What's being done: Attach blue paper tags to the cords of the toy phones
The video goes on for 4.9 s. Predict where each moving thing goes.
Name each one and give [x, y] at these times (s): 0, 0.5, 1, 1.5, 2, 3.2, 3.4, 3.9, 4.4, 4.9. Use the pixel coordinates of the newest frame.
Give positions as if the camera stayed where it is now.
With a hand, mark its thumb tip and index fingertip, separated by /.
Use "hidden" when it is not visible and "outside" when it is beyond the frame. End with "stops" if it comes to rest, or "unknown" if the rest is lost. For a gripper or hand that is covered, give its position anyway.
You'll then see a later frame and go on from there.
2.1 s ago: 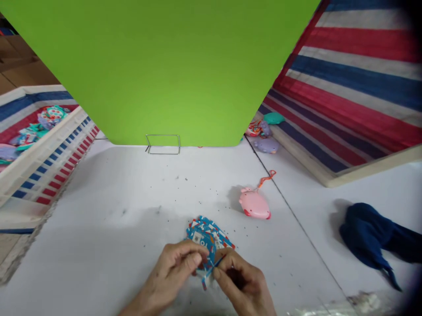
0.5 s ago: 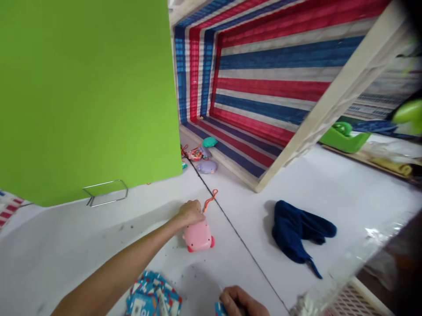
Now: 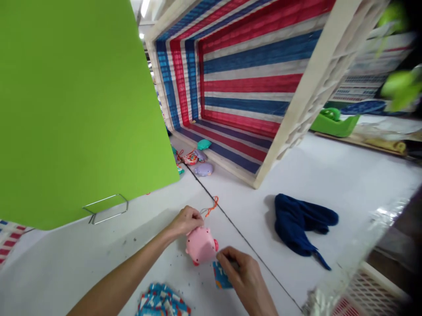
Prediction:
pink toy phone with orange cord: [201, 245] [196, 262] [197, 272] [196, 272] [184, 274] hidden hidden hidden hidden hidden
blue paper tag: [222, 276] [209, 261] [207, 264] [206, 248] [189, 250] hidden hidden [197, 307] [198, 309] [200, 311]
left hand: [203, 224]/[203, 229] [201, 242]/[205, 246] [201, 240]/[205, 235] [193, 237]/[195, 242] [176, 235]/[179, 240] [195, 264]/[201, 272] [197, 270]/[201, 272] [195, 269]/[201, 270] [193, 271]/[200, 271] [197, 278]/[206, 292]
right hand: [218, 253]/[221, 270] [207, 240]/[208, 253] [205, 243]/[205, 255] [214, 234]/[209, 229] [208, 248]/[214, 263] [202, 262]/[203, 265] [203, 265]/[209, 272] [204, 266]/[204, 270] [200, 269]/[200, 272] [197, 286]/[205, 277]

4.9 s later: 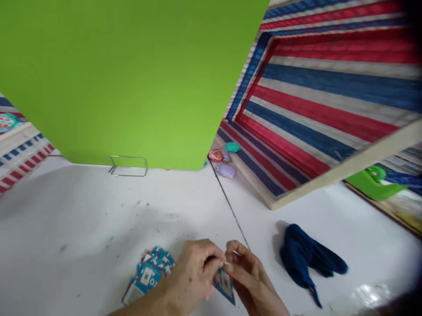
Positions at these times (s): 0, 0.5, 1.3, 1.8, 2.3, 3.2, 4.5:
blue paper tag: hidden hidden [139, 297] [139, 297] [139, 297] [139, 297] [153, 274]
left hand: [223, 258]/[230, 273] [96, 211]/[107, 220] outside outside outside outside [148, 292]/[155, 268]

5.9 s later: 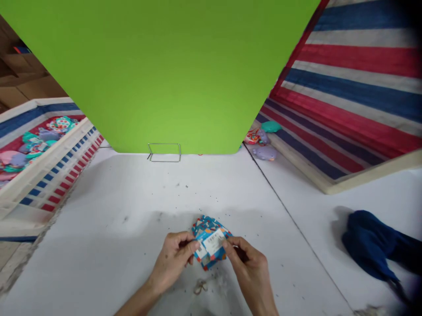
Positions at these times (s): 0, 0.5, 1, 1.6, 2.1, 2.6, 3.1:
blue paper tag: [211, 243] [206, 239] [214, 250] [211, 247] [213, 250] [214, 254] [210, 256]
left hand: [200, 241]/[197, 254] [200, 240]/[198, 243] [215, 257]/[217, 264] [213, 252]/[214, 269] [210, 252]/[209, 274] [211, 261]/[211, 278] [213, 261]/[212, 282]
right hand: [223, 244]/[223, 252] [223, 249]/[222, 257] [221, 244]/[222, 258] [221, 253]/[220, 258] [219, 257]/[223, 272] [219, 258]/[222, 272] [218, 262]/[221, 276]

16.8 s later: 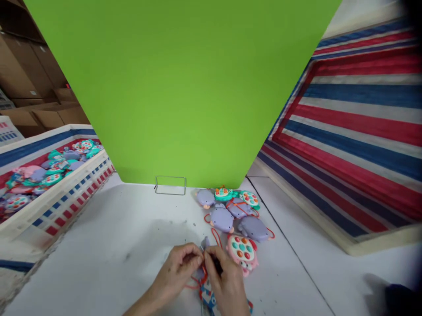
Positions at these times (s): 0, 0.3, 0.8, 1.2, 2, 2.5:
blue paper tag: hidden hidden [171, 258] [158, 258] hidden hidden
purple toy phone with orange cord: [204, 255] [193, 264] [173, 247] [163, 247] [175, 280] [176, 287]
left hand: [205, 256]/[203, 267] [197, 242]/[196, 257] [171, 232]/[169, 245] [162, 236]/[161, 250] [182, 255]/[186, 268] [182, 256]/[187, 271]
right hand: [206, 254]/[202, 262] [200, 249]/[197, 256] [211, 247]/[208, 261] [196, 249]/[195, 259] [188, 250]/[184, 258] [186, 256]/[180, 256]

